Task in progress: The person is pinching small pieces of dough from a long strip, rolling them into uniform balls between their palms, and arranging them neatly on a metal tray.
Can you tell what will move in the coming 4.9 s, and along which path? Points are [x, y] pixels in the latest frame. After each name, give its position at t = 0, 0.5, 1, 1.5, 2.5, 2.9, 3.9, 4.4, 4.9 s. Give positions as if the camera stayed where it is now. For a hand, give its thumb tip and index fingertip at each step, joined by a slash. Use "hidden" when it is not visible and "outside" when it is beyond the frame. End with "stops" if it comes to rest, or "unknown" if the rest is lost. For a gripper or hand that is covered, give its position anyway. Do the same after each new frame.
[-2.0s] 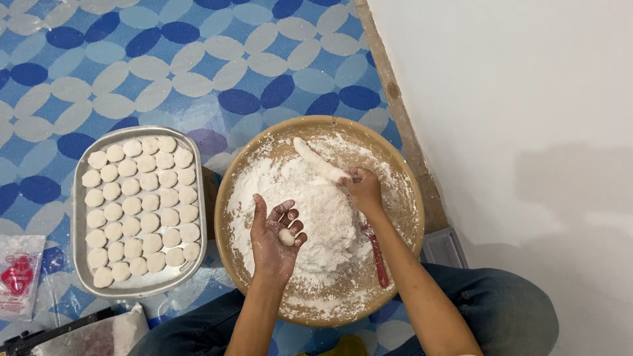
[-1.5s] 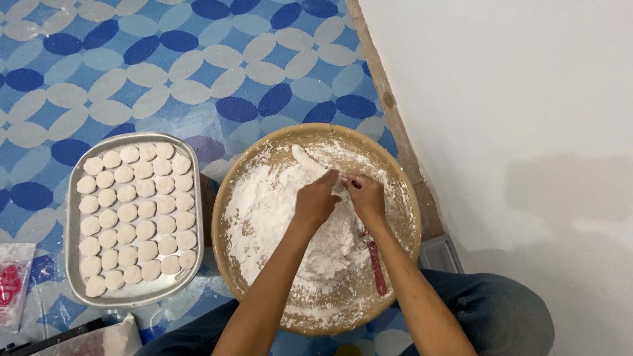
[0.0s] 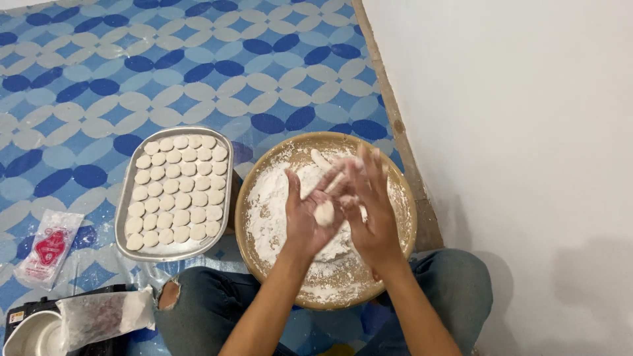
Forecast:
small white dough piece: [324, 213] hidden hidden hidden hidden [336, 230] [321, 205] hidden hidden
left hand: [284, 172]/[340, 164] [269, 190]/[315, 161] [272, 194]/[332, 173] [265, 194]/[318, 182] [299, 225]/[303, 185] [281, 203]/[326, 191] [333, 204]/[328, 180] [317, 201]/[315, 198] [305, 209]/[303, 204]
right hand: [352, 197]/[346, 160] [301, 229]/[297, 168] [311, 203]/[318, 165] [284, 215]/[299, 170] [298, 210]/[310, 166] [366, 183]/[346, 147] [358, 146]/[365, 122] [333, 213]/[334, 195] [321, 259]/[317, 234]

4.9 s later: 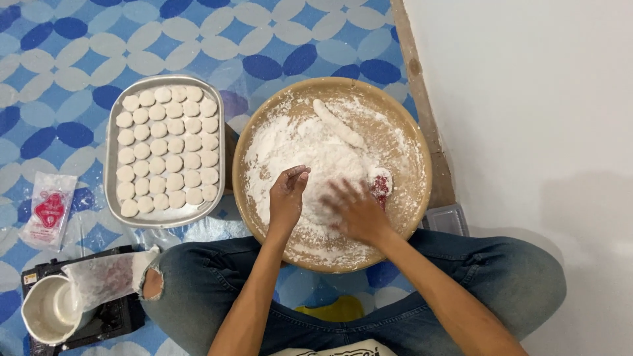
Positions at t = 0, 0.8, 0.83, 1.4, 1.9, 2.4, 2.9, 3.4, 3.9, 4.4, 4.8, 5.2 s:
small white dough piece: hidden hidden hidden hidden hidden hidden [341, 162] [321, 152] [351, 165] [344, 155] [344, 149] [349, 156]
left hand: [306, 174]/[304, 167] [307, 182]/[306, 175] [307, 182]/[306, 176] [356, 196]/[336, 162] [299, 170]/[290, 152] [313, 182]/[310, 165] [349, 160]/[347, 149] [331, 147]/[332, 142] [357, 175]/[342, 127] [349, 165]/[335, 120] [346, 147]/[334, 127] [348, 157]/[340, 142]
right hand: [325, 226]/[320, 198] [338, 195]/[350, 164] [340, 195]/[350, 164] [343, 161]/[366, 136] [337, 186]/[344, 159] [340, 207]/[336, 178] [345, 175]/[346, 151] [336, 174]/[327, 123] [345, 173]/[346, 135] [358, 156]/[356, 133] [353, 160]/[356, 147] [358, 157]/[359, 147]

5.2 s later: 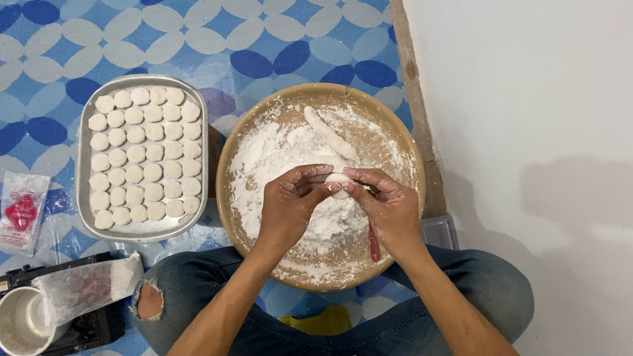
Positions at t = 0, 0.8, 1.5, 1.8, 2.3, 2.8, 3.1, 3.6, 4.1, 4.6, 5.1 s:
small white dough piece: [338, 184] [332, 183] [331, 180] [329, 188] [321, 183] [320, 177] [327, 189] [325, 179] [327, 186] [319, 178] [321, 174]
left hand: [337, 187]/[329, 168] [334, 192]/[331, 175] [328, 188]/[325, 179] [328, 190]/[328, 180] [323, 179]/[321, 164] [313, 173]/[312, 156] [326, 196]/[316, 160] [319, 178]/[315, 162] [323, 188]/[321, 173] [322, 184]/[312, 163] [322, 182]/[315, 161]
right hand: [348, 186]/[350, 174] [350, 185]/[352, 167] [342, 189]/[348, 172] [339, 188]/[341, 176] [335, 193]/[336, 165] [328, 198]/[332, 167] [312, 211]/[322, 162] [331, 188]/[339, 151] [333, 188]/[333, 172] [333, 188]/[337, 172] [330, 190]/[354, 154]

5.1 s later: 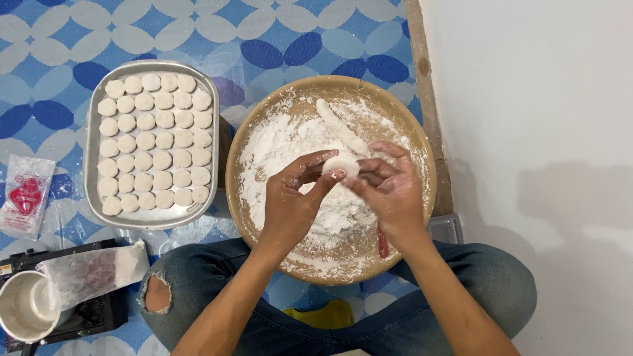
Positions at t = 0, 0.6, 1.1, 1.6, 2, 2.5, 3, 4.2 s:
small white dough piece: [340, 167] [345, 181] [337, 172] [344, 170] [340, 166] [343, 174] [342, 185] [290, 181]
left hand: [343, 175]/[336, 154] [342, 177]/[338, 166] [330, 163]/[329, 153] [337, 173]/[333, 153] [336, 171]/[330, 148] [342, 179]/[338, 160] [339, 177]/[333, 153] [289, 171]/[287, 155]
right hand: [348, 184]/[373, 149] [356, 176]/[358, 165] [342, 191]/[353, 153] [353, 171]/[356, 153] [351, 178]/[361, 149] [358, 170]/[362, 164] [345, 178]/[338, 163] [298, 194]/[305, 150]

